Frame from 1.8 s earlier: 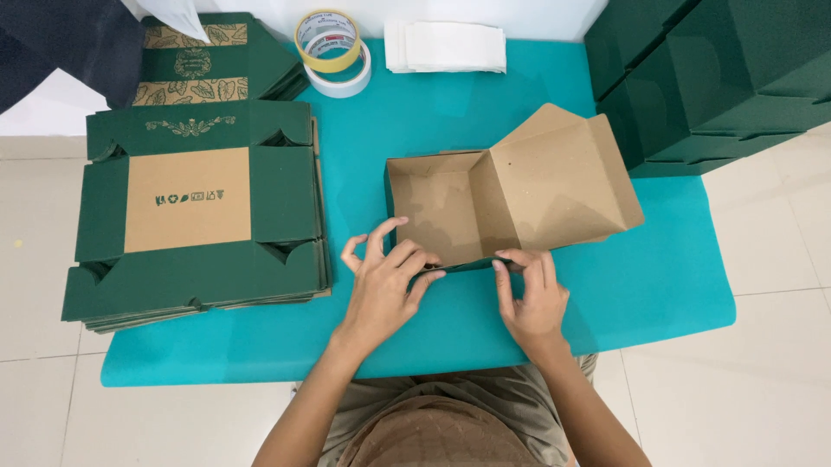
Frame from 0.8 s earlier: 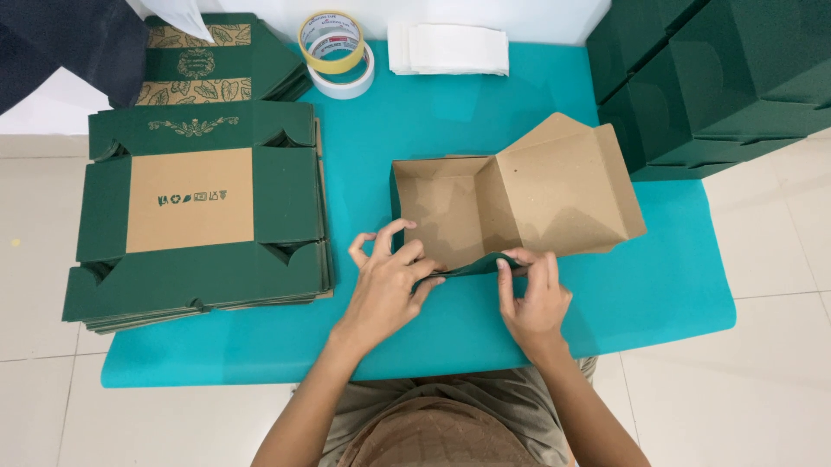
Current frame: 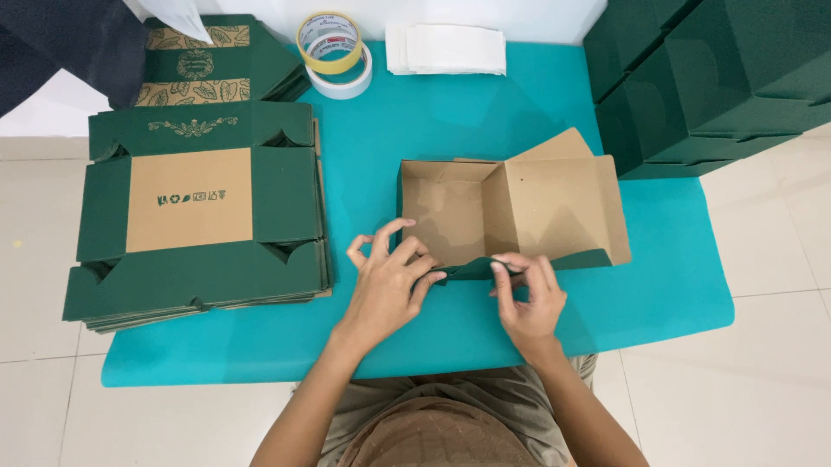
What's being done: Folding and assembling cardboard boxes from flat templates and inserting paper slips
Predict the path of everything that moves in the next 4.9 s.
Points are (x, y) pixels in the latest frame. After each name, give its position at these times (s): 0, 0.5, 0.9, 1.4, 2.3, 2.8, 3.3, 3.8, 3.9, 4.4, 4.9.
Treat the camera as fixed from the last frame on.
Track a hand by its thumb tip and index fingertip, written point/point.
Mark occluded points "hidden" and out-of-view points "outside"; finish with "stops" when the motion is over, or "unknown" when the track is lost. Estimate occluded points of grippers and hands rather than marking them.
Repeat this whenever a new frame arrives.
green and brown cardboard box: (491, 214) (492, 215) (492, 217) (492, 216) (484, 207) (480, 207) (474, 206) (472, 206) (472, 206) (472, 208) (468, 211)
left hand: (440, 273)/(431, 273) (441, 275)/(432, 276) (441, 274)/(432, 275) (440, 274)/(432, 277) (440, 283)/(428, 282) (429, 278)/(428, 271) (417, 285)/(409, 283) (417, 275)/(409, 279) (416, 275)/(411, 281) (439, 280)/(437, 282) (445, 292)/(442, 291)
right hand: (497, 263)/(500, 266) (510, 260)/(511, 269) (502, 263)/(504, 272) (487, 264)/(504, 271) (479, 267)/(469, 273) (472, 264)/(462, 254) (466, 264)/(472, 277) (467, 267)/(469, 273) (466, 268)/(468, 274) (464, 269)/(466, 274) (461, 279)/(467, 275)

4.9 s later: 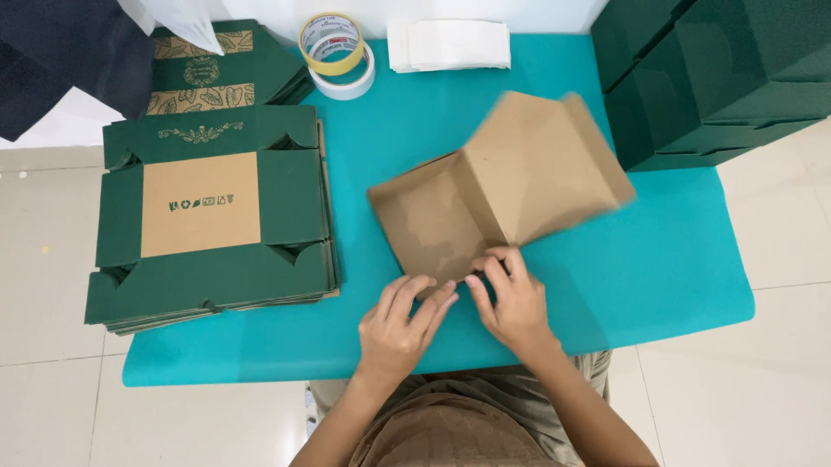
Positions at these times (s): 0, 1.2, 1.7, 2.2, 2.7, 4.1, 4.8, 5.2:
green and brown cardboard box: (473, 208) (442, 216) (442, 212) (443, 220) (443, 221) (443, 222) (441, 222) (445, 216)
white paper slip: (458, 43) (458, 43) (458, 43) (454, 43) (446, 39) (465, 3) (478, 11) outside
left hand: (451, 290)/(448, 289) (408, 294)/(379, 247) (407, 292)/(378, 245) (411, 283)/(381, 243) (410, 288)/(379, 246) (409, 286)/(381, 246) (409, 285)/(381, 244) (409, 292)/(383, 247)
right hand: (468, 276)/(474, 273) (504, 230)/(489, 226) (541, 167)/(529, 179) (453, 71)/(451, 39) (445, 64)/(446, 37) (495, 10)/(497, 4) (496, 42)/(496, 11) (583, 36)/(616, 28)

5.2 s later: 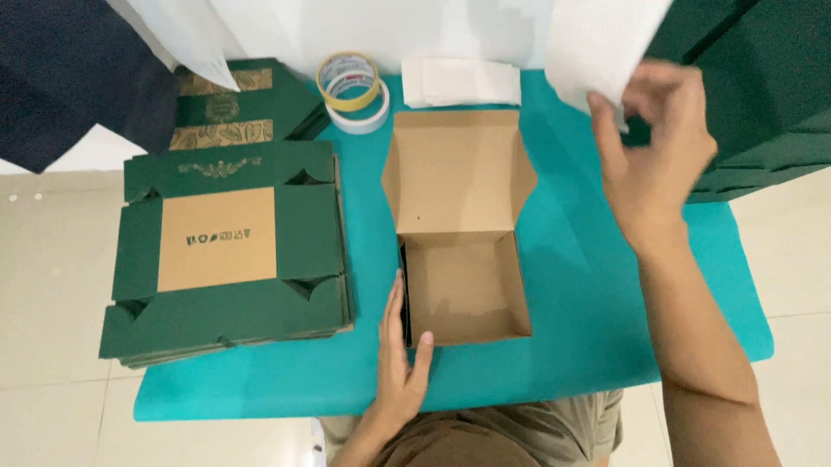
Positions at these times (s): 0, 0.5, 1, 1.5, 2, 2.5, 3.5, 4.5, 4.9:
green and brown cardboard box: (461, 256) (459, 258) (458, 256) (460, 254) (467, 256) (472, 280) (473, 286) stops
white paper slip: (600, 47) (447, 283) (447, 280) (458, 286) (458, 286) (458, 286) hidden hidden hidden
left hand: (426, 332)/(399, 285) (415, 335)/(399, 287) (414, 333)/(394, 287) (386, 158)/(382, 163) (379, 213)/(390, 172) (390, 270)/(393, 227) (388, 316)/(401, 283) (401, 331)/(403, 290) (399, 342)/(402, 294)
right hand: (601, 90)/(634, 85) (470, 287)/(464, 296) (472, 308)/(459, 299) (528, 158)/(528, 144) (550, 216)/(549, 168) (543, 253)/(561, 224) (560, 296)/(526, 262) (535, 312)/(524, 284) (551, 332)/(523, 288)

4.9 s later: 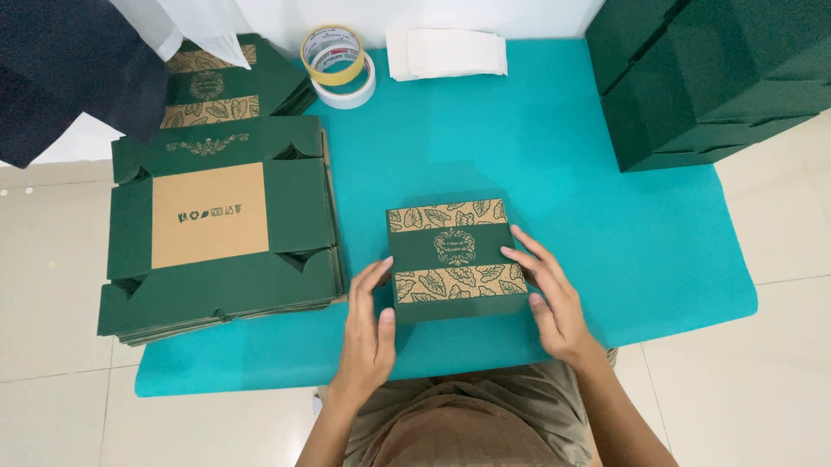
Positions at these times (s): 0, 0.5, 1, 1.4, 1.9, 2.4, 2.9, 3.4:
left hand: (386, 308)/(389, 263) (391, 308)/(390, 259) (390, 305)/(389, 256) (389, 303)/(389, 258) (408, 309)/(412, 265) (403, 304)/(414, 274) stops
right hand: (534, 292)/(507, 252) (529, 283)/(519, 236) (531, 278)/(518, 239) (525, 287)/(514, 250) (529, 290)/(504, 265) (520, 281)/(495, 272) (519, 282)/(496, 274) (519, 290)/(500, 275)

